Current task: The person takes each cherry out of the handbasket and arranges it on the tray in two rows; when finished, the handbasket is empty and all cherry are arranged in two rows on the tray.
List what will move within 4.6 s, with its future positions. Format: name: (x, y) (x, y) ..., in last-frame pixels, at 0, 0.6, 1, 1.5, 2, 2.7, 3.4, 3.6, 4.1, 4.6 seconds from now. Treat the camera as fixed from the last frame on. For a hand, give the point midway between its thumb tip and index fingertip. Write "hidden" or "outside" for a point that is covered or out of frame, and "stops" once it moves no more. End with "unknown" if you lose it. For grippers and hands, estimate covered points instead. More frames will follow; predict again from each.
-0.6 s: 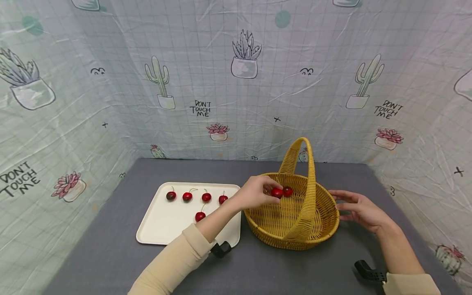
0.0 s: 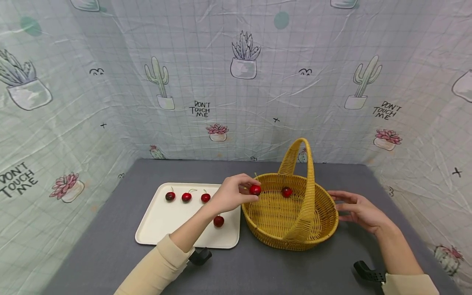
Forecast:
red cherry: (255, 190) (236, 193) (218, 198) (199, 206) (186, 212) (182, 217) stops
left hand: (258, 193) (238, 195) (220, 200) (201, 209) (187, 216) (182, 222) (181, 219) (183, 211) (207, 199) (231, 195)

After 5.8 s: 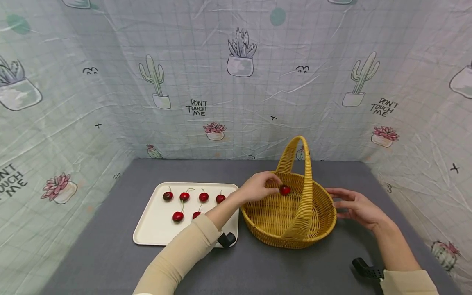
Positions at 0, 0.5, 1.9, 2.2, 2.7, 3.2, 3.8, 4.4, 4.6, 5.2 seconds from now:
red cherry: (285, 190) (286, 190) (280, 203) (277, 200) (268, 193) (254, 190) (236, 190) (206, 190) (199, 193) (180, 202)
left hand: (279, 188) (287, 191) (282, 206) (279, 203) (269, 195) (257, 193) (238, 192) (207, 192) (200, 196) (180, 205)

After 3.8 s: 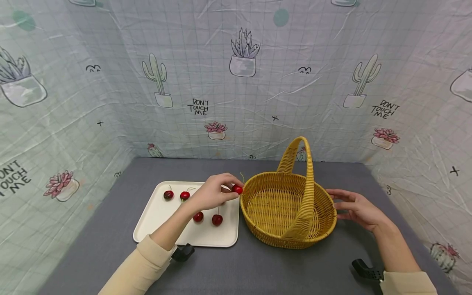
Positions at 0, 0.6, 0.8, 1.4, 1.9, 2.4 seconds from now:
red cherry: (237, 189) (207, 189) (200, 192) (181, 201) (168, 206) (163, 212)
left hand: (239, 192) (209, 191) (201, 195) (181, 204) (168, 208) (163, 214)

